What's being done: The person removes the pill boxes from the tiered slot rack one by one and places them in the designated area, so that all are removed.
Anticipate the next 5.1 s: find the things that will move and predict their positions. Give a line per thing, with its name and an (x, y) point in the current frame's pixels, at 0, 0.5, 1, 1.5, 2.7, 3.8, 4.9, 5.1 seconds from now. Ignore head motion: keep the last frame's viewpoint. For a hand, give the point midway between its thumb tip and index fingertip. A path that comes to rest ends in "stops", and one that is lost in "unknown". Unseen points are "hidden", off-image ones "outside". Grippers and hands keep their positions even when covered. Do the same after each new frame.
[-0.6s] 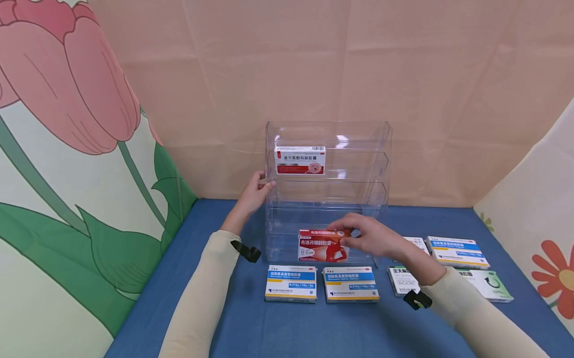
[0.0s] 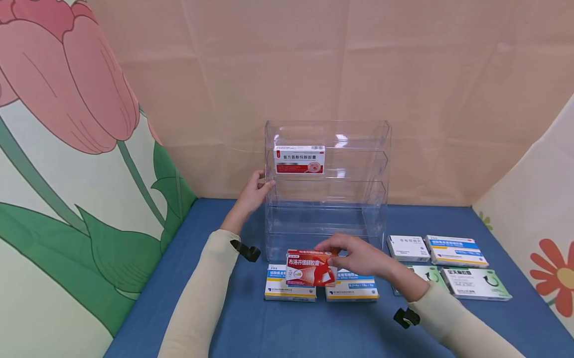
red pill box: (311, 268) (300, 289) (296, 304) (296, 311) (293, 331) stops
right hand: (316, 258) (305, 277) (301, 289) (301, 296) (299, 313) (322, 263) (326, 204) (327, 192)

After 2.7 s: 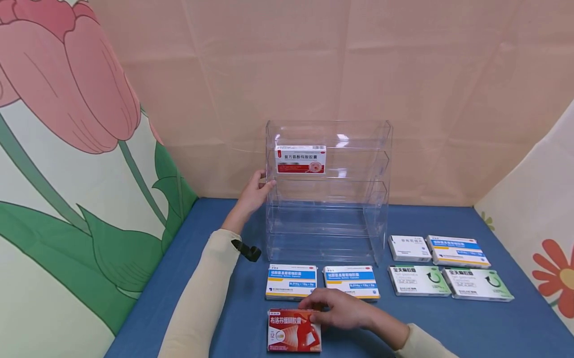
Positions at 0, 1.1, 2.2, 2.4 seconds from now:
right hand: (300, 313) (323, 263) (327, 204) (328, 192)

